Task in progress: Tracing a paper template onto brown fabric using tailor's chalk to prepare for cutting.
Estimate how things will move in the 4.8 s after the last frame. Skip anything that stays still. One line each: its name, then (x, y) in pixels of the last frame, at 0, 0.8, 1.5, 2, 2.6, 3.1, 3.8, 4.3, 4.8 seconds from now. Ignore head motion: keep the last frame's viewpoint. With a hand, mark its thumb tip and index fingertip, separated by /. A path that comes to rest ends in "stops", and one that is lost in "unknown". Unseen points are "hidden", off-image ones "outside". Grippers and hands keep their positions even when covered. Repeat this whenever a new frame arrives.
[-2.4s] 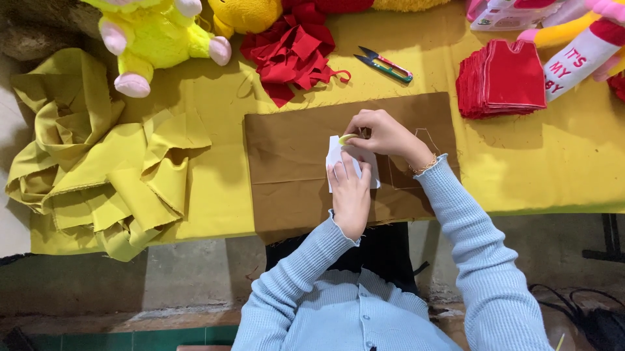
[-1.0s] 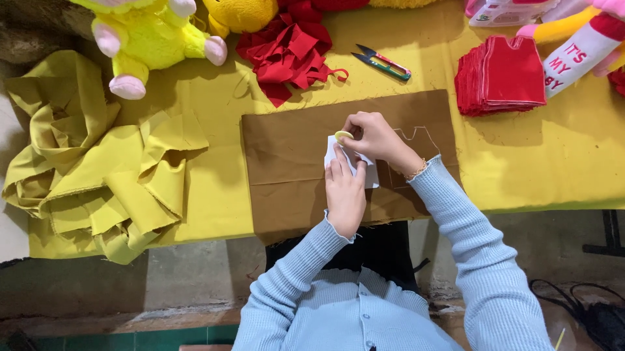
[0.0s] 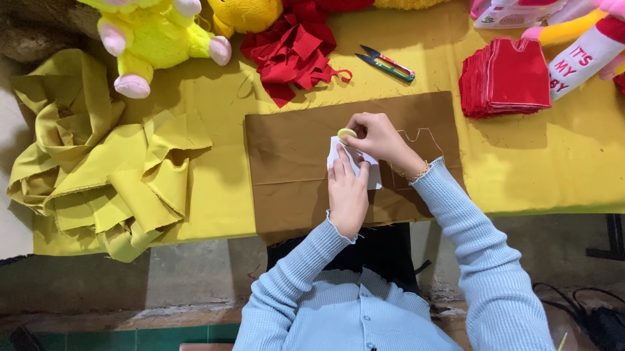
yellow tailor's chalk: (347, 135) (343, 130) (345, 124) (335, 129) (336, 129) (328, 130) (334, 123) (328, 137) (327, 142)
right hand: (346, 140)/(347, 135) (342, 135)/(344, 130) (341, 129)/(342, 124) (335, 134)/(331, 123) (338, 134)/(334, 124) (328, 136)/(326, 124) (340, 127)/(332, 121) (339, 133)/(331, 138) (343, 134)/(333, 141)

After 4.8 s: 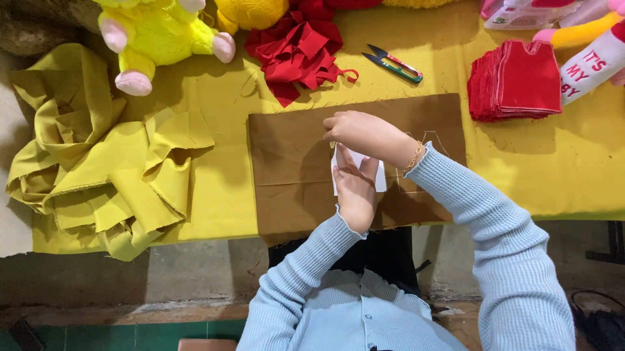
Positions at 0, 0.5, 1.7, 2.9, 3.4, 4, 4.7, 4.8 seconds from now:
yellow tailor's chalk: (332, 143) (332, 145) (330, 153) (329, 138) (330, 122) (374, 144) (387, 190) (386, 190)
left hand: (365, 183)/(365, 159) (376, 184)/(366, 157) (373, 192)/(358, 175) (371, 183)/(364, 161) (361, 185)/(363, 160) (361, 187)/(364, 161) (357, 184)/(366, 166) (356, 183)/(365, 165)
right hand: (348, 136)/(338, 143) (348, 133)/(343, 143) (346, 159)/(336, 152) (350, 136)/(334, 136) (336, 126)/(329, 118) (369, 142)/(371, 139) (387, 188)/(386, 181) (387, 188)/(386, 180)

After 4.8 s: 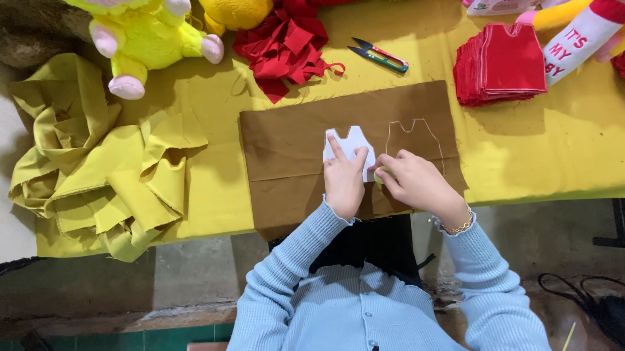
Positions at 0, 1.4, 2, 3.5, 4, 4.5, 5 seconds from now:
yellow tailor's chalk: (379, 177) (351, 180) (330, 186) (335, 186) (358, 183) (375, 181) (379, 180)
left hand: (351, 174)/(358, 156) (330, 185)/(350, 178) (329, 178)/(348, 181) (330, 181)/(349, 180) (328, 183)/(359, 174) stops
right hand: (379, 175)/(378, 168) (354, 181)/(349, 176) (338, 187)/(337, 185) (343, 185)/(341, 184) (368, 183)/(366, 181) (382, 180)/(382, 179) (388, 181)/(386, 177)

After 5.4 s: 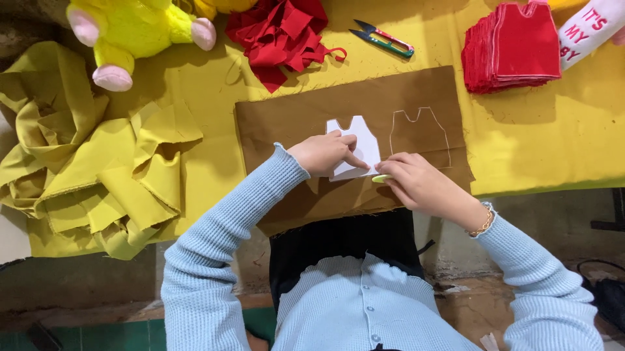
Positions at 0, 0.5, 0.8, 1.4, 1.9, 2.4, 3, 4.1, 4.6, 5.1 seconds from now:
yellow tailor's chalk: (381, 178) (381, 176) (386, 173) (324, 174) (325, 180) (326, 173) (327, 183) (327, 175) (324, 156) (325, 167)
left hand: (330, 176)/(364, 168) (369, 197)/(367, 168) (387, 220)/(370, 172) (351, 198)/(365, 178) (351, 196)/(365, 178) (352, 198)/(368, 179) (352, 198)/(373, 176) (355, 189)/(366, 178) stops
right hand: (386, 180)/(384, 172) (385, 179)/(385, 174) (391, 175)/(388, 172) (334, 166)/(330, 172) (332, 173)/(329, 181) (335, 155)/(338, 170) (327, 164)/(340, 174) (337, 157)/(338, 174) (334, 137)/(337, 153) (337, 150)/(340, 165)

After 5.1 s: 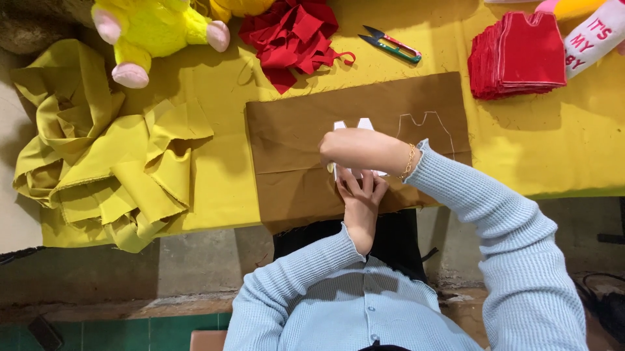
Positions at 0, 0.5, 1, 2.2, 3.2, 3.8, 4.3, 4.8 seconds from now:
yellow tailor's chalk: (330, 168) (328, 154) (327, 144) (328, 120) (446, 152) (436, 165) (427, 166) (329, 195)
white paper template: (357, 149) (357, 149) (357, 149) (357, 149) (304, 161) stops
left hand: (359, 193)/(372, 178) (359, 192)/(370, 176) (359, 192)/(370, 176) (365, 192)/(371, 177) (303, 174)/(307, 162) (306, 178)/(303, 151) (282, 166)/(279, 143) (287, 170)/(289, 147)
right hand: (342, 151)/(345, 167) (335, 141)/(337, 153) (332, 136)/(329, 145) (337, 114)/(326, 114) (439, 150)/(440, 145) (432, 160)/(428, 159) (422, 160)/(419, 159) (325, 197)/(325, 195)

